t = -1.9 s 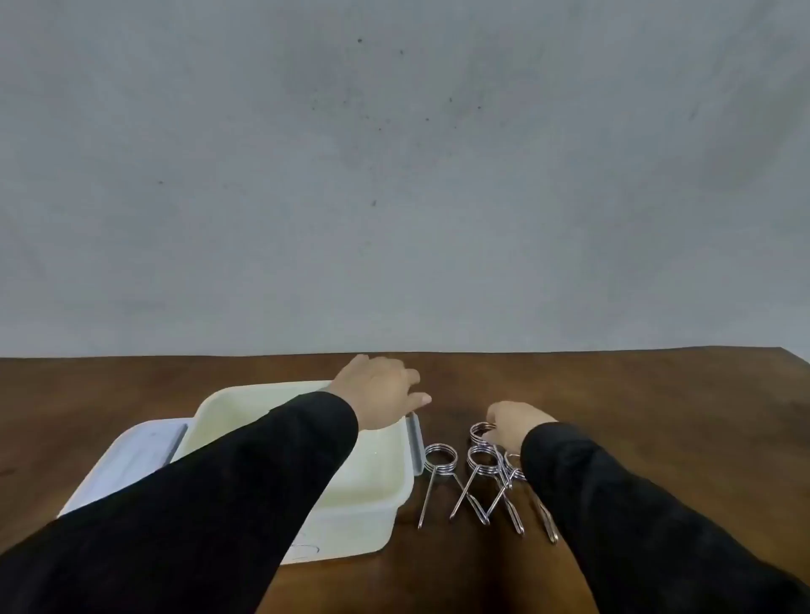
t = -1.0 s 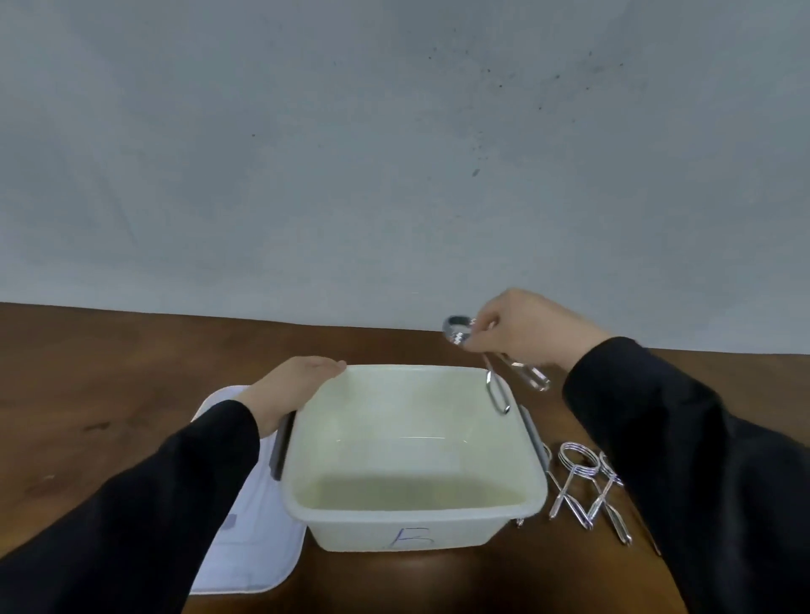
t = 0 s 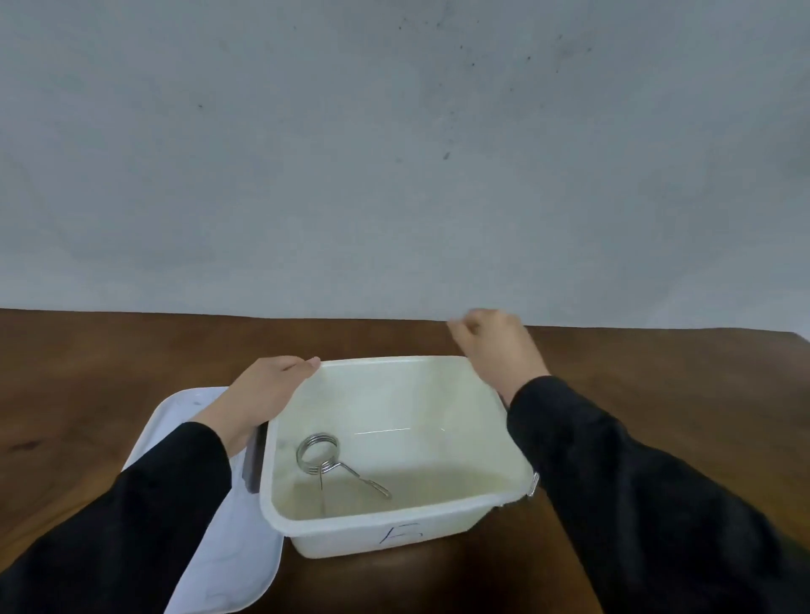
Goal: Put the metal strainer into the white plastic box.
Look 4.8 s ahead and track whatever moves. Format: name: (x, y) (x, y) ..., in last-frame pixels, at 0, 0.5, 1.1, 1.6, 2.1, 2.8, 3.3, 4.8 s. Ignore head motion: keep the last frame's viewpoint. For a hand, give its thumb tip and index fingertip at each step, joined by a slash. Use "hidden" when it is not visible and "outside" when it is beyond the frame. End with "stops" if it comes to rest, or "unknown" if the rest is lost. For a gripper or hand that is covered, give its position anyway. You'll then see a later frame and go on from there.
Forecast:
metal spring-coil strainer: (586, 456) (586, 456) (589, 456) (454, 356) (318, 453) (330, 458) stops
metal spring-coil strainer: (554, 450) (554, 450) (554, 450) (554, 450) (554, 450) (554, 450) (554, 450) (418, 455)
left hand: (318, 357)/(305, 391) (316, 356)/(306, 387) (318, 357)/(309, 386) (315, 359)/(307, 387) (310, 356)/(315, 359) (312, 358)/(319, 375) (313, 358)/(319, 373) (313, 358)/(319, 363)
right hand: (455, 320)/(475, 349) (574, 432)/(593, 444) (577, 448)/(593, 445) (438, 350)/(454, 357) (310, 447)/(317, 437) (324, 408)/(345, 425) (552, 427)/(572, 435) (412, 450)/(423, 444)

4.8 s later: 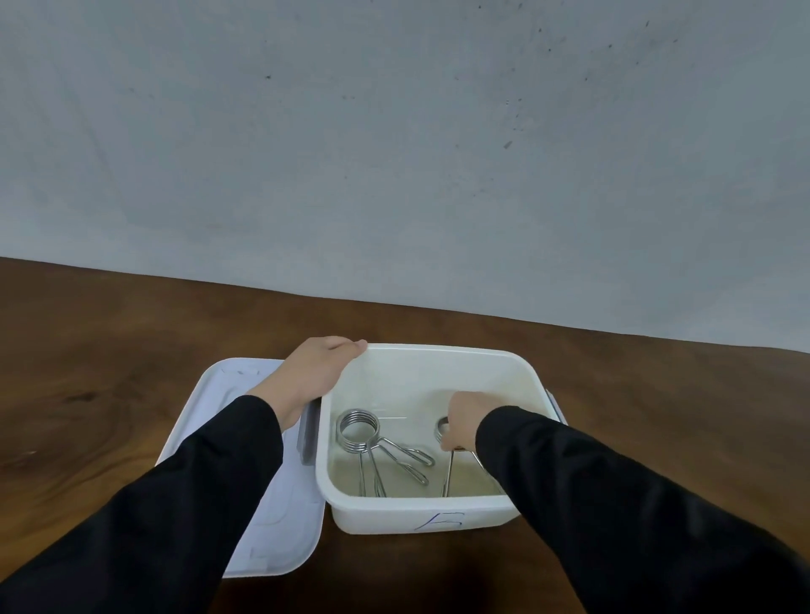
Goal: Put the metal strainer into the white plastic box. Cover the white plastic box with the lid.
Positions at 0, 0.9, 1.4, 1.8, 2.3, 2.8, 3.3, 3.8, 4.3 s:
metal spring-coil strainer: hidden (576, 472) (614, 337) (473, 415) (456, 439) stops
pale plastic box lid: (253, 465) (253, 465) (253, 465) (253, 465) (253, 465) (253, 465) (253, 465) (242, 448) (240, 298)
left hand: (362, 338)/(365, 344) (364, 340)/(359, 364) (364, 340)/(365, 362) (362, 340)/(364, 355) (362, 336)/(364, 343) (361, 334)/(364, 349) (276, 526)/(273, 531) (258, 553)/(259, 579) outside
right hand: (450, 439)/(462, 434) (546, 437)/(547, 445) (594, 328)/(606, 344) (460, 408)/(480, 413) (439, 442)/(466, 428) (452, 367)/(483, 388) (335, 578)/(384, 599) (317, 564)/(335, 586) (414, 471)/(413, 433)

